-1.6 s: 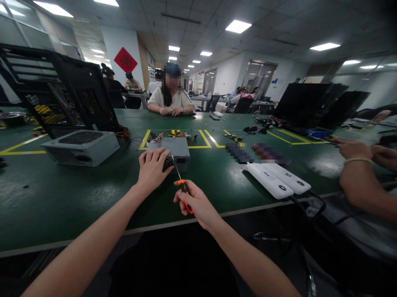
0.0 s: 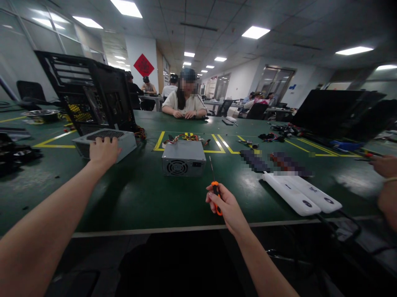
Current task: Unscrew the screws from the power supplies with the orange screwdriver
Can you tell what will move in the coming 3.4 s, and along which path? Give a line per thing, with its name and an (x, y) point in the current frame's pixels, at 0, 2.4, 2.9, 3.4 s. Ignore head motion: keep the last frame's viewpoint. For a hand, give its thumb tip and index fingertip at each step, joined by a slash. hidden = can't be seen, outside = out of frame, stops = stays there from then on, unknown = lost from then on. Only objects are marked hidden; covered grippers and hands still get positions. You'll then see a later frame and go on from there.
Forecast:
orange and black screwdriver: (215, 188) (222, 194) stops
grey power supply with large top fan: (106, 146) (82, 144) stops
right hand: (209, 192)/(209, 190) (217, 200)/(214, 197) stops

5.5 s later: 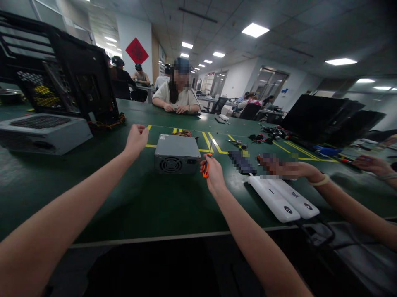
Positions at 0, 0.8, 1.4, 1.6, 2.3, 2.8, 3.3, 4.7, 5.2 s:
orange and black screwdriver: (207, 162) (195, 193) (194, 194) (193, 193) (180, 192) (182, 194) (195, 195) (187, 193) (181, 190)
left hand: (146, 132)/(145, 130) (159, 179)/(165, 179) (160, 181)/(163, 182) (164, 173)/(165, 173) (172, 159)/(175, 158) (174, 162)/(177, 161) (177, 170)/(181, 167) (171, 159)/(174, 155) (165, 159)/(168, 155)
right hand: (205, 155)/(205, 158) (194, 202)/(197, 193) (193, 202)/(196, 194) (193, 202)/(196, 193) (180, 199)/(181, 195) (180, 199)/(183, 196) (193, 197)/(196, 196) (188, 192)/(189, 192) (178, 203)/(176, 193)

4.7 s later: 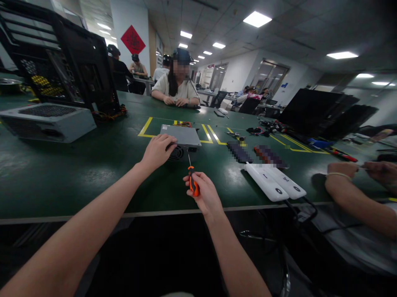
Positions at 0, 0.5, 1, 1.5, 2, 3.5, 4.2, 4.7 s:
orange and black screwdriver: (192, 175) (187, 170) (182, 169) (187, 170) (188, 172) (181, 173) (185, 170) (183, 170)
right hand: (192, 173)/(193, 174) (184, 181)/(183, 172) (174, 189)/(173, 183) (182, 185)/(183, 176) (181, 188)/(184, 174) (173, 193)/(180, 177) (180, 187)/(179, 179) (181, 188)/(177, 177)

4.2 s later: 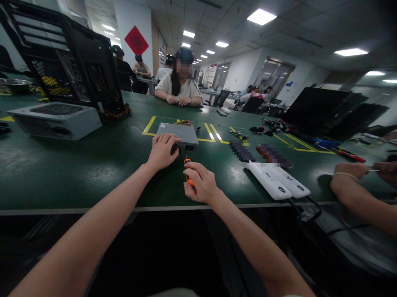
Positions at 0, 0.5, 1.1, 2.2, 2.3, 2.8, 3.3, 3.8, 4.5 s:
right hand: (183, 182)/(183, 175) (185, 184)/(180, 173) (181, 183)/(180, 173) (185, 177)/(185, 172) (185, 176)/(186, 172) (189, 173)/(189, 168) (191, 174)/(187, 170) (191, 169)/(185, 165) (188, 172)/(184, 170)

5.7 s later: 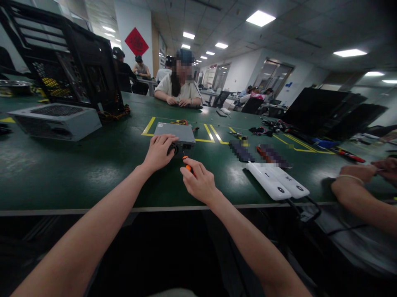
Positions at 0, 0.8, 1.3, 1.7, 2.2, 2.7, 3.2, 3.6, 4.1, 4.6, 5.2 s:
right hand: (185, 174)/(181, 169) (185, 173)/(180, 168) (185, 172)/(184, 167) (187, 172)/(183, 168) (188, 172)/(184, 168) (191, 173)/(185, 165) (184, 167)/(187, 160) (184, 168)/(186, 160) (187, 168)/(188, 161) (186, 168)/(186, 160) (184, 175)/(177, 171)

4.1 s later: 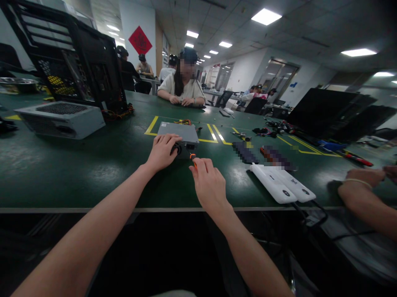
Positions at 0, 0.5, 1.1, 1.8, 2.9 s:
right hand: (192, 169)/(192, 162) (190, 170)/(190, 161) (188, 176)/(180, 172) (186, 177)/(185, 172) (184, 181)/(181, 170)

